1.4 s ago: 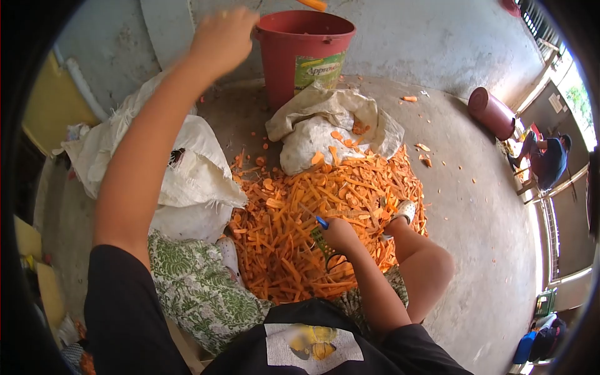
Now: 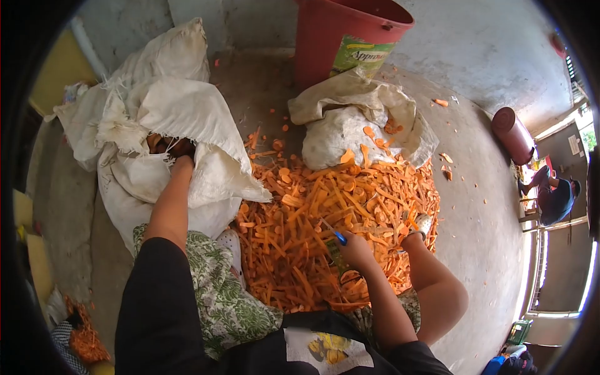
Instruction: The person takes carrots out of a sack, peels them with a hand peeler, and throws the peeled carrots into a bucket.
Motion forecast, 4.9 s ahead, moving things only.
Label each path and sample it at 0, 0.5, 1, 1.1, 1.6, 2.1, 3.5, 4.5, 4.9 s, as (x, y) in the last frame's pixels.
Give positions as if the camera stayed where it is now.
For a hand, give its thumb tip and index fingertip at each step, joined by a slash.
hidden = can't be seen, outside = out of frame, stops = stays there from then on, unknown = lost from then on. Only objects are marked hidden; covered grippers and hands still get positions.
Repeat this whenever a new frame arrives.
left hand: (191, 148)/(187, 149) (190, 148)/(189, 144) (194, 144)/(192, 139) (196, 143)/(194, 137) (193, 149)/(191, 147) (187, 149)/(187, 147) (182, 142)/(176, 141) (131, 171)/(123, 146) (104, 164)/(103, 152)

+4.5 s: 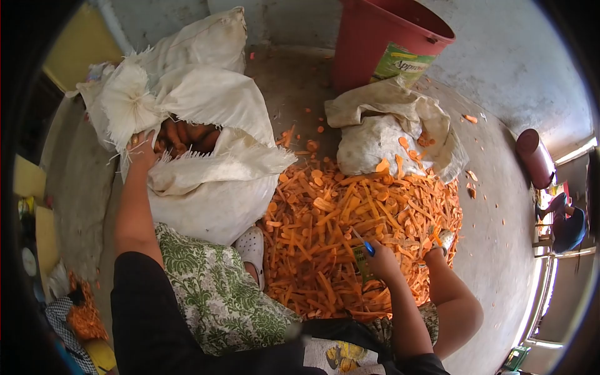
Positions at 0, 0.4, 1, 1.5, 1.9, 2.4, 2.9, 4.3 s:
blue-handled knife: (365, 243) (363, 242) (358, 246) (365, 247) (444, 245) (448, 282) (452, 261) (456, 266)
green hand peeler: (364, 264) (362, 264) (359, 267) (362, 268) (404, 265) (404, 300) (429, 263) (429, 268)
carrot: hidden hidden hidden (167, 109) (342, 245) (372, 308) (380, 324) (376, 304)
left hand: (158, 156)/(152, 130) (129, 146)/(128, 133) (152, 146)/(154, 136) (160, 79)/(173, 87) (344, 222)/(351, 228) (376, 287)/(391, 292) (388, 299)/(393, 311) (384, 289)/(388, 301)
right hand: (366, 250)/(371, 252) (365, 251)/(368, 250) (359, 254)/(363, 252) (364, 253)/(367, 251) (427, 242)/(416, 246) (432, 278)/(418, 291) (452, 254)/(440, 260) (452, 258)/(440, 261)

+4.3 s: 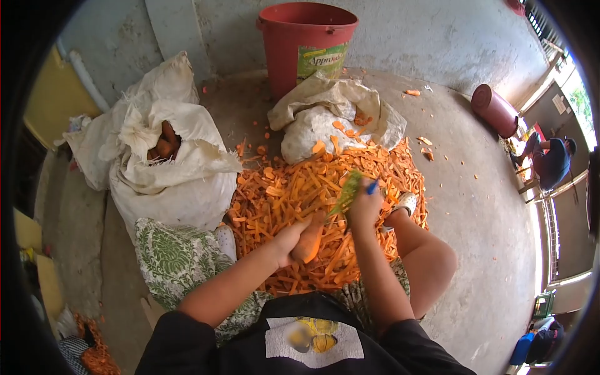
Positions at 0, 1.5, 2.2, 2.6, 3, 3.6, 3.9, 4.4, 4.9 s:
blue-handled knife: (374, 186) (364, 183) (382, 178) (359, 184) (340, 196) (361, 183) (373, 184) (342, 193) (330, 202)
green hand peeler: (346, 194) (330, 200) (349, 190) (334, 195) (312, 211) (329, 201) (349, 190) (316, 212) (306, 217)
left hand: (309, 220)/(322, 235) (305, 213)/(319, 223) (310, 211)/(324, 226) (315, 224)/(324, 236) (303, 210)/(318, 219) (303, 210)/(319, 224) (317, 228)/(327, 239) (306, 217)/(319, 230) (304, 216)/(316, 225)
right hand: (364, 178)/(357, 186) (349, 180)/(344, 190) (368, 174)/(359, 185) (351, 178)/(349, 187) (331, 189)/(328, 198) (346, 179)/(341, 189) (366, 177)/(363, 183) (333, 189)/(330, 195) (323, 195)/(324, 196)

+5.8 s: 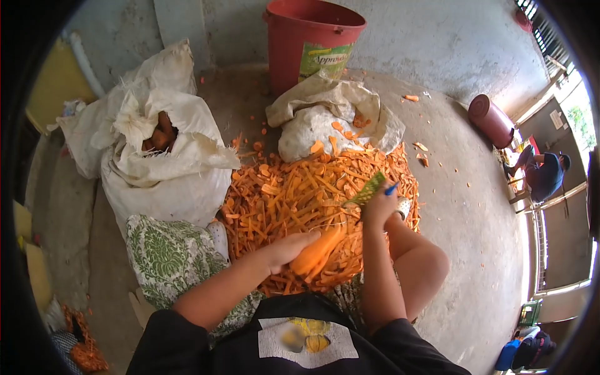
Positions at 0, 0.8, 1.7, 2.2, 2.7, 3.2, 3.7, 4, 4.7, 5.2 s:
blue-handled knife: (395, 187) (323, 215) (340, 197) (313, 216) (350, 197) (358, 195) (374, 196) (362, 197) (329, 183) (325, 185)
green hand peeler: (366, 191) (328, 246) (317, 230) (317, 245) (344, 224) (353, 226) (361, 223) (353, 222) (320, 206) (318, 207)
carrot: (317, 250) (307, 216) (309, 210) (301, 210) (307, 231) (302, 170) hidden hidden hidden hidden
left hand: (318, 232)/(325, 244) (316, 230)/(317, 213) (306, 224)/(305, 200) (304, 227)/(303, 206) (307, 248)/(312, 229) (285, 185)/(301, 168) (202, 120)/(198, 118) (156, 175)/(153, 174) (151, 167)/(149, 156) (150, 166)/(151, 162)
right hand: (388, 179)/(378, 187) (329, 223)/(335, 223) (326, 203)/(320, 205) (320, 226)/(325, 222) (349, 206)/(351, 213) (357, 201)/(360, 208) (367, 197)/(372, 206) (356, 197)/(362, 205) (322, 184)/(329, 192) (320, 185)/(327, 194)

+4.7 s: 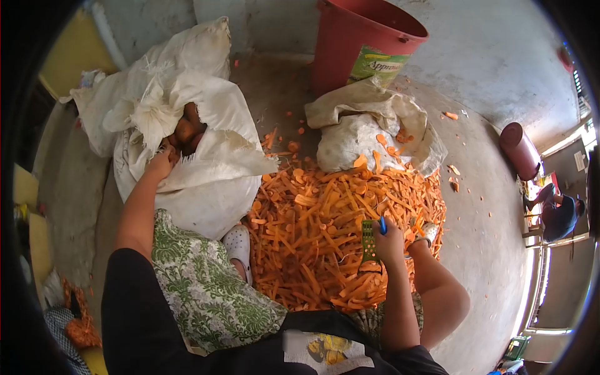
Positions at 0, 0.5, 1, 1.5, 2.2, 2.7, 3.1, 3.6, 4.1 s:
blue-handled knife: (382, 221) (378, 222) (386, 227) (416, 232) (408, 256) (415, 251) (436, 238) stops
green hand peeler: (369, 245) (366, 244) (373, 249) (384, 259) (371, 278) (380, 266) (407, 243) stops
carrot: hidden hidden (193, 125) (312, 219) (355, 292) (355, 289) (356, 295) (359, 298) (364, 304)
left hand: (173, 162)/(171, 148) (172, 158)/(173, 154) (187, 128)/(182, 111) (308, 186)/(328, 202) (361, 262)/(374, 270) (366, 265)/(375, 277) (365, 273)/(370, 288) (367, 274)/(370, 290) (375, 282)/(377, 295)
right hand: (376, 222)/(380, 230) (373, 222)/(378, 231) (380, 229)/(384, 234) (401, 236)/(396, 247) (398, 252)/(387, 264) (405, 246)/(394, 258) (429, 233)/(419, 240) stops

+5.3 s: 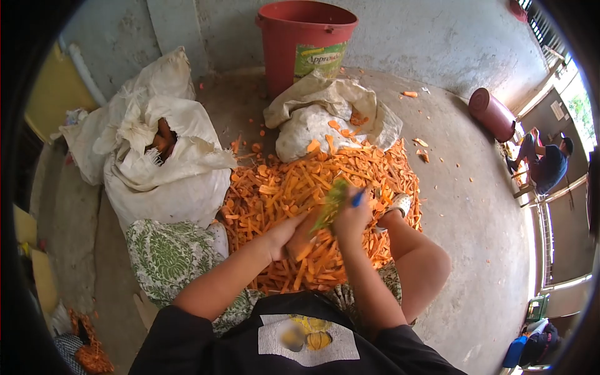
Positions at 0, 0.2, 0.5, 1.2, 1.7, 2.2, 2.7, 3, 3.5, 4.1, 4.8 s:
blue-handled knife: (361, 195) (349, 196) (375, 190) (355, 191) (367, 189) (369, 184) (339, 204) (388, 186) (311, 209) (334, 206) (307, 196)
green hand peeler: (329, 206) (322, 207) (338, 203) (328, 202) (340, 197) (342, 193) (312, 220) (362, 197) (318, 239) (328, 227) (305, 230)
carrot: (305, 235) (304, 245) (306, 236) (306, 246) (308, 247) (311, 248) (303, 245) (311, 233) (294, 208) (311, 244) (290, 207)
left hand: (309, 215)/(319, 231) (308, 217)/(319, 233) (307, 212)/(321, 226) (310, 218)/(322, 236) (310, 223)/(321, 240) (313, 224)/(320, 242) (307, 215)/(321, 224) (321, 226)/(319, 220) (301, 219)/(297, 200) (316, 248)/(325, 226) (293, 226)/(291, 198)
right hand: (350, 186)/(344, 194) (341, 189)/(339, 192) (361, 184)/(353, 193) (345, 185)/(348, 191) (362, 181)/(357, 188) (360, 178)/(358, 188) (330, 194)/(327, 204) (380, 178)/(373, 183) (315, 217)/(322, 218) (331, 214)/(334, 221) (310, 205)/(313, 202)

